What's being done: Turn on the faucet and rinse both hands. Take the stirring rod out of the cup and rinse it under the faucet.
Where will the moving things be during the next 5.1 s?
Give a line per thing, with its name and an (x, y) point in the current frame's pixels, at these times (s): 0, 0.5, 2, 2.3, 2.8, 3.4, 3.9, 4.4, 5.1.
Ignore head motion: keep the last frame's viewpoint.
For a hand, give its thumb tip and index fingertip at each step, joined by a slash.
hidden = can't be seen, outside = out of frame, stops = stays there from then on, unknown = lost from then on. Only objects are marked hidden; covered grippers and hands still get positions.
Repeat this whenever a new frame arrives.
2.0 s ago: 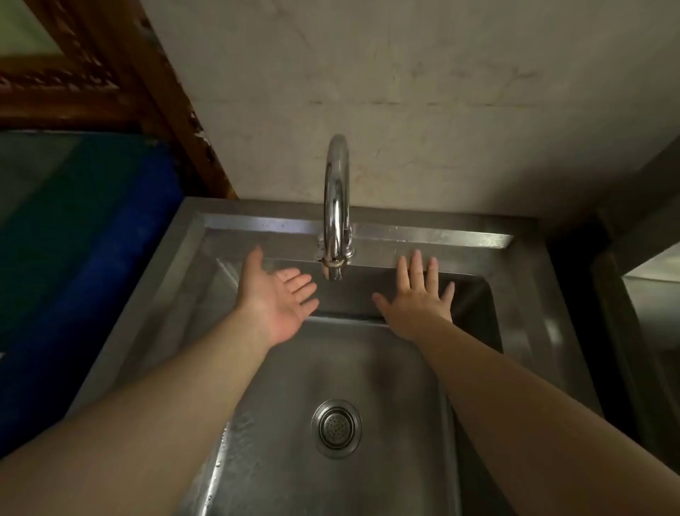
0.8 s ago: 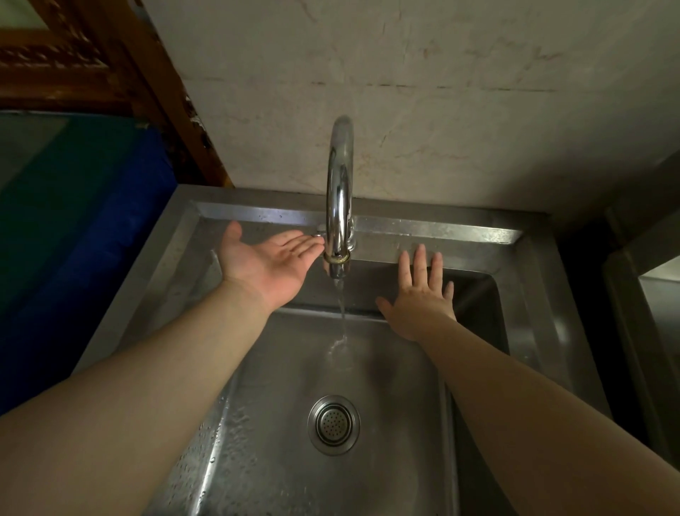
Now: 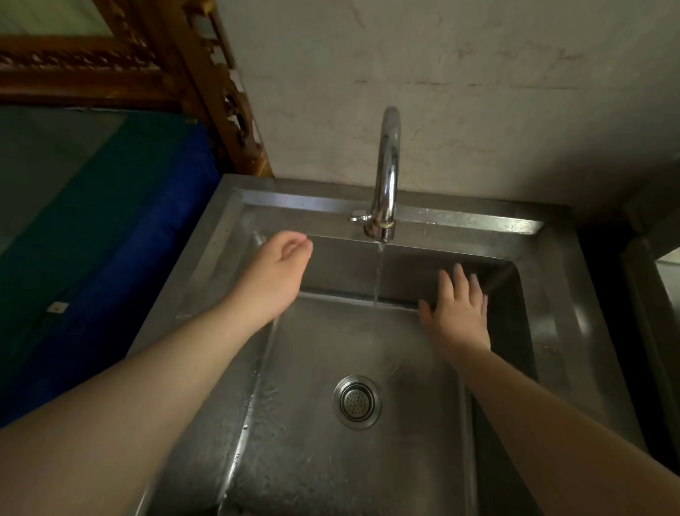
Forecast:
twisted metal stirring rod: hidden hidden outside outside outside (83, 451) (394, 347) (459, 327) (398, 295)
left hand: (309, 240)/(311, 237) outside outside outside outside outside (276, 330)/(279, 331) (363, 288)/(366, 287) (380, 270)/(388, 275)
right hand: (422, 300)/(444, 270) (242, 395)/(246, 373) outside outside outside (132, 420)/(106, 445) (419, 339)/(402, 351) (477, 327)/(457, 330) (400, 294)/(397, 292)

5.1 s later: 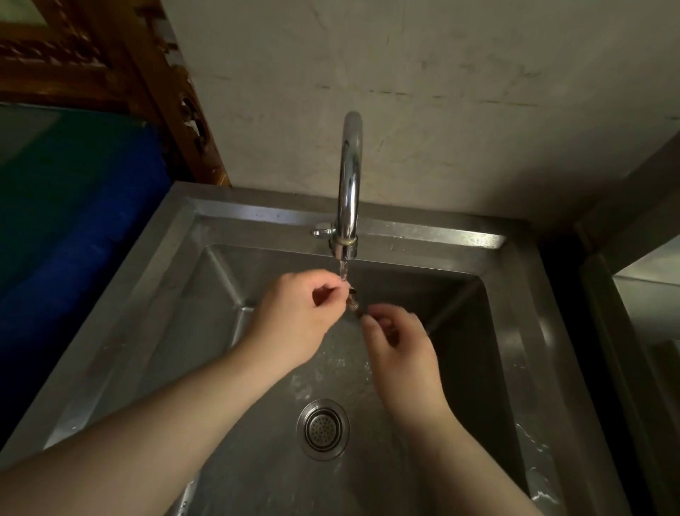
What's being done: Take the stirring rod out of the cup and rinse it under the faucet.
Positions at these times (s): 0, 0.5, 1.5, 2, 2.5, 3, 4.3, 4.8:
twisted metal stirring rod: (363, 317) (344, 303) (337, 295) (353, 308) (321, 308) (335, 324) (367, 430) (369, 431)
left hand: (344, 290)/(352, 296) (330, 291)/(339, 295) (342, 285)/(348, 289) (304, 252)/(311, 254) (288, 338)/(293, 335) (323, 355)/(327, 354) (225, 346)/(191, 318) (221, 349)/(192, 310)
right hand: (366, 316)/(363, 313) (340, 293)/(326, 308) (368, 330)/(361, 340) (397, 345)/(400, 368) (350, 276)/(359, 286) (345, 282)/(339, 298) (373, 460)/(368, 462) (377, 470)/(375, 469)

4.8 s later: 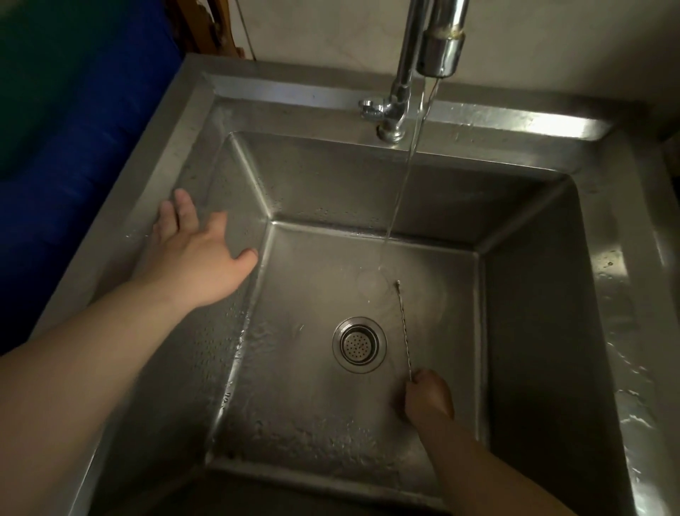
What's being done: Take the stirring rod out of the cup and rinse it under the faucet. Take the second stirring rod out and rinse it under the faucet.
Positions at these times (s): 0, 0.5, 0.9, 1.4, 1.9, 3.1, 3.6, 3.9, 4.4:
twisted metal stirring rod: hidden hidden outside outside outside (288, 272) (529, 227) (496, 247) (429, 173)
left hand: (253, 247)/(219, 205) outside outside outside outside (126, 272)/(137, 277) (376, 179)/(388, 183) (412, 160)/(423, 172) (404, 148)/(420, 156)
right hand: (416, 385)/(412, 384) (277, 362)/(274, 363) outside outside outside (436, 256)/(416, 242) (576, 256)/(559, 249) (510, 298)/(492, 303) (420, 154)/(404, 174)

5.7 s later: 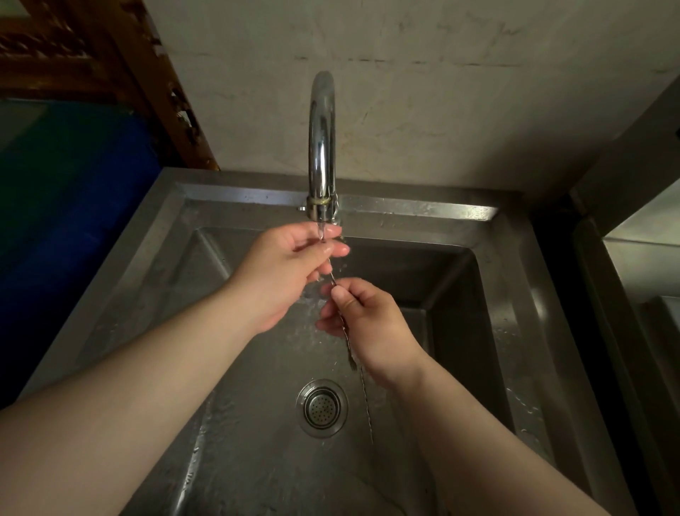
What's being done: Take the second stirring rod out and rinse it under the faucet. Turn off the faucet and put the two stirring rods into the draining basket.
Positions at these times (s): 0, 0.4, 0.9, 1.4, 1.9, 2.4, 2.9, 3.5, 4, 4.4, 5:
twisted metal stirring rod: (335, 283) (318, 254) (312, 279) (334, 303) (333, 323) (352, 405) (357, 416) (354, 409) stops
left hand: (329, 247)/(341, 231) (312, 229)/(322, 227) (312, 301)/(319, 305) (343, 295)/(354, 294) (333, 300)/(345, 299) (212, 324)/(186, 297) (214, 329)/(193, 301) (212, 330)/(196, 307) stops
right hand: (334, 290)/(320, 297) (336, 294)/(326, 301) (324, 240)/(319, 245) (338, 337)/(335, 343) (327, 363)/(327, 367) (357, 427)/(349, 434) (362, 434)/(360, 435) (365, 430)/(361, 423) (354, 341)/(350, 339) (329, 243)/(308, 203) (330, 254)/(303, 215)

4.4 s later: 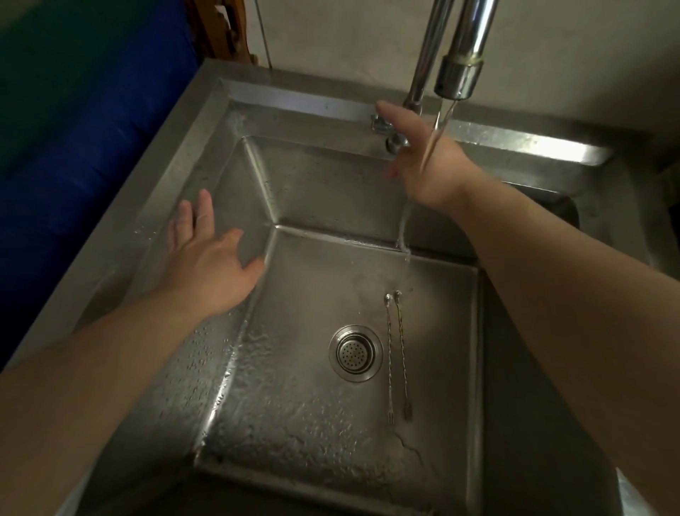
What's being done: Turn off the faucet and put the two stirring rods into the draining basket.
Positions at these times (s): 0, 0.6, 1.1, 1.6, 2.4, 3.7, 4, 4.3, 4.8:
twisted metal stirring rod: (404, 354) (404, 354) (404, 354) (404, 354) (401, 358) hidden hidden hidden outside
twisted metal stirring rod: (390, 360) (390, 360) (390, 360) (390, 360) (367, 350) hidden hidden hidden outside
left hand: (261, 254)/(239, 227) (259, 256)/(239, 228) (265, 255)/(235, 209) (393, 365)/(392, 367) (367, 374)/(360, 375) unknown
right hand: (404, 167)/(385, 113) (403, 180)/(377, 126) (408, 186)/(396, 136) (414, 361)/(415, 364) (402, 386)/(401, 389) unknown

